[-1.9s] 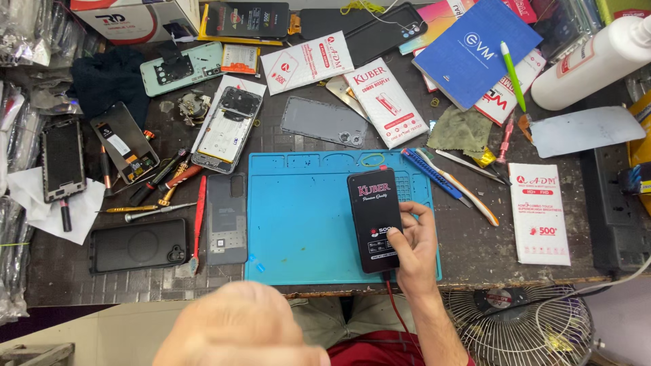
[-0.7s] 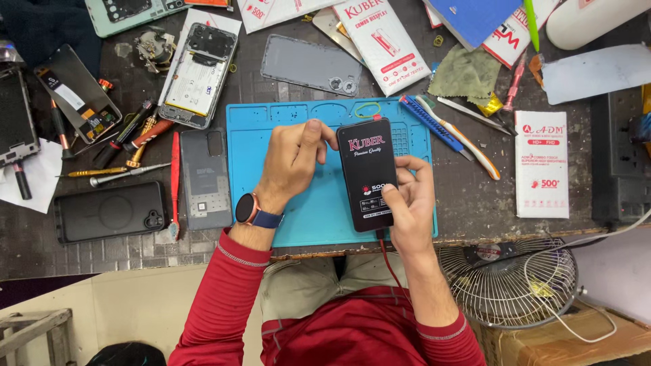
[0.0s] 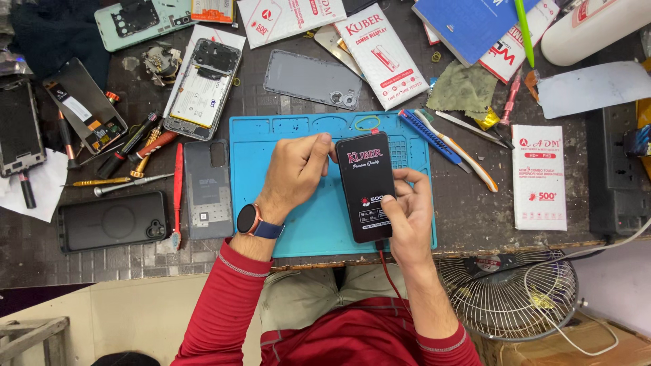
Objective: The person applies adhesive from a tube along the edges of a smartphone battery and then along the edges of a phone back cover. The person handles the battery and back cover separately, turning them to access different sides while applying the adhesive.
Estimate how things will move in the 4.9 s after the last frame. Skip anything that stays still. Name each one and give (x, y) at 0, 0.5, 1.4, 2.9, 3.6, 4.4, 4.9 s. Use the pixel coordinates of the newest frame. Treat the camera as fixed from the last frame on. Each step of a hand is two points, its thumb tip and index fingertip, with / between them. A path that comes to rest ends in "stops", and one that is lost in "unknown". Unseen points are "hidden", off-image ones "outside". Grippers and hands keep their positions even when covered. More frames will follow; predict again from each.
smartphone with Kuber screen film: (367, 187) (367, 187) (367, 188) (373, 191) (365, 169) stops
red charging cable: (389, 277) (389, 277) (389, 277) (389, 277) (410, 247) (414, 237) (416, 244)
left hand: (327, 134)/(333, 160) (334, 139)/(333, 160) (348, 151)/(333, 167) (357, 165)/(350, 171) (347, 151)/(352, 143) (347, 155)/(351, 140) (347, 153)/(352, 146)
right hand: (384, 197)/(394, 171) (384, 198)/(394, 173) (381, 194)/(392, 175) (390, 195)/(398, 176) (398, 238)/(421, 224) (397, 225)/(411, 218) (403, 232)/(416, 227)

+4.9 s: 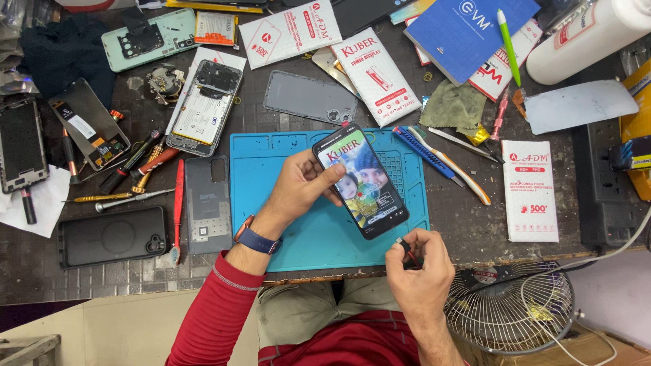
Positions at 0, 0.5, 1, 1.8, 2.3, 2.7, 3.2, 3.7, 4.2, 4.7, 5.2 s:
smartphone with Kuber screen film: (361, 181) (316, 161) (343, 213) (337, 217) (339, 213) (338, 213) (335, 212) stops
red charging cable: (410, 254) (486, 256) (465, 323) hidden hidden hidden hidden hidden hidden hidden hidden
yellow adhesive tube: (478, 134) (478, 134) (478, 134) (478, 134) (478, 134) (474, 135) (515, 122) (418, 214) (410, 230) (406, 234) (351, 196)
small black tube cap: hidden hidden hidden hidden hidden hidden hidden (460, 222) (450, 223) (455, 238) (455, 200)
left hand: (341, 167)/(346, 160) (300, 134)/(317, 144) (366, 201)/(353, 201) (365, 209)/(349, 194) (355, 236)/(350, 189) (355, 237)/(351, 187) (359, 233)/(351, 184) (410, 230)/(414, 206) (400, 230)/(401, 237) (393, 237)/(388, 235) (334, 202)/(337, 189)
right hand: (398, 243)/(410, 237) (477, 241)/(491, 242) (502, 269)/(512, 273) (437, 274)/(450, 282) (504, 188)/(517, 178) (480, 155)/(499, 142) (547, 154)/(547, 156) (448, 221)/(447, 218) (456, 228)/(458, 222) (464, 247)/(467, 238) (464, 169)/(468, 156)

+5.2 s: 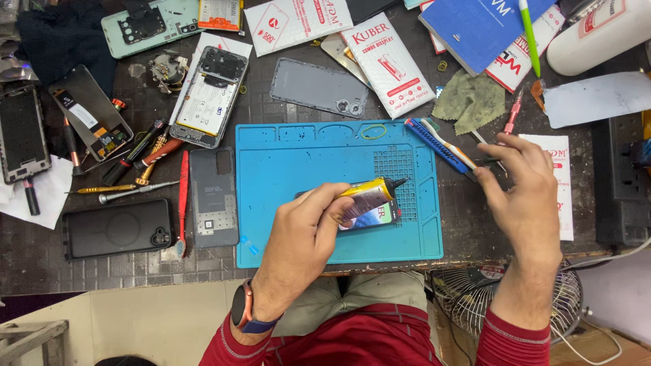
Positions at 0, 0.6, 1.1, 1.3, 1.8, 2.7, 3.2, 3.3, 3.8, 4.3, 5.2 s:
yellow adhesive tube: (364, 198) (381, 206) (384, 209) (377, 201) (405, 228) (416, 222) (415, 216) (421, 216) (406, 238) (416, 233) (431, 235)
small black tube cap: (470, 196) (473, 143) stops
left hand: (344, 201)/(347, 187) (365, 211)/(366, 197) (369, 214)/(368, 199) (362, 208)/(366, 196) (401, 232)/(396, 230) (355, 237)/(353, 180) (354, 233)/(356, 183) (355, 230)/(356, 184) (356, 230)/(354, 192) (357, 232)/(359, 173) (360, 232)/(369, 169)
right hand: (482, 166)/(486, 152) (426, 199)/(427, 189) (430, 200)/(436, 196) (443, 191)/(448, 189) (417, 236)/(398, 214) (397, 216)/(408, 210) (402, 210)/(409, 206) (406, 210)/(411, 200) (392, 228)/(393, 202) (397, 226)/(404, 201) (412, 221)/(411, 201)

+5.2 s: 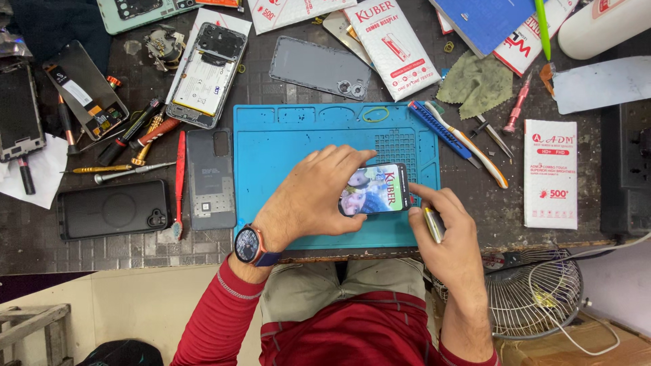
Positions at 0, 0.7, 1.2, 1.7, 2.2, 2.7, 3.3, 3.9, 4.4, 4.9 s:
yellow adhesive tube: (432, 223) (451, 212) (421, 230) (413, 247) (369, 249) (357, 236) (353, 236) (353, 236) (357, 235) (362, 234)
left hand: (360, 218)/(371, 154) (374, 189)/(394, 156) (372, 183)/(389, 147) (373, 175)/(389, 146) (371, 172)/(389, 143) (375, 170)/(390, 139) stops
right hand: (414, 209)/(413, 188) (432, 207)/(444, 192) (410, 234)/(417, 223) (407, 248)/(408, 239) (365, 255)/(378, 245) (361, 239)/(356, 226) (356, 237)/(352, 226) (358, 239)/(353, 226) (359, 236)/(356, 224) (365, 234)/(362, 223)

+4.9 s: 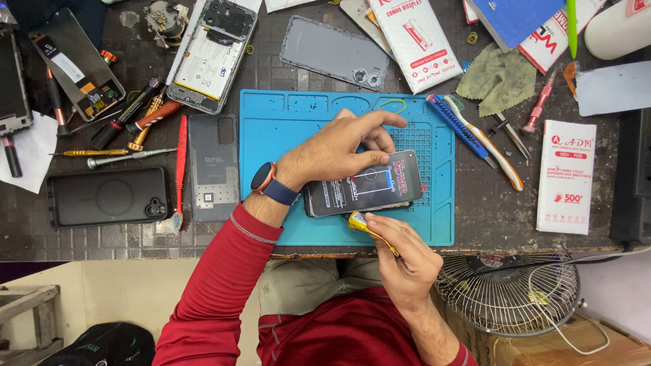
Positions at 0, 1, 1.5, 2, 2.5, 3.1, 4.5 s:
yellow adhesive tube: (371, 231) (382, 228) (388, 229) (429, 253) (399, 227) (390, 222) (398, 221)
right hand: (373, 231)/(372, 219) (385, 228)/(384, 215) (389, 226)/(388, 215) (437, 261)/(436, 243) (404, 227)/(397, 212) (391, 219)/(388, 207) (400, 218)/(396, 207)

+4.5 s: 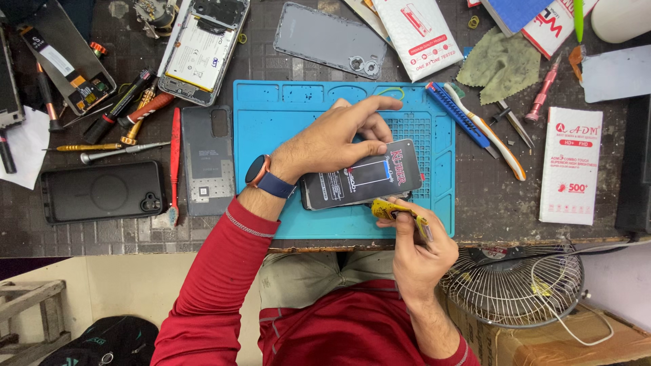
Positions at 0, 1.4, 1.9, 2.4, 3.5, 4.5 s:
yellow adhesive tube: (399, 215) (415, 211) (420, 210) (425, 210) (438, 209) (445, 209)
right hand: (401, 211)/(397, 200) (418, 206)/(414, 196) (424, 207)/(421, 196) (430, 206)/(427, 196) (444, 207)/(441, 197) (451, 206)/(447, 197)

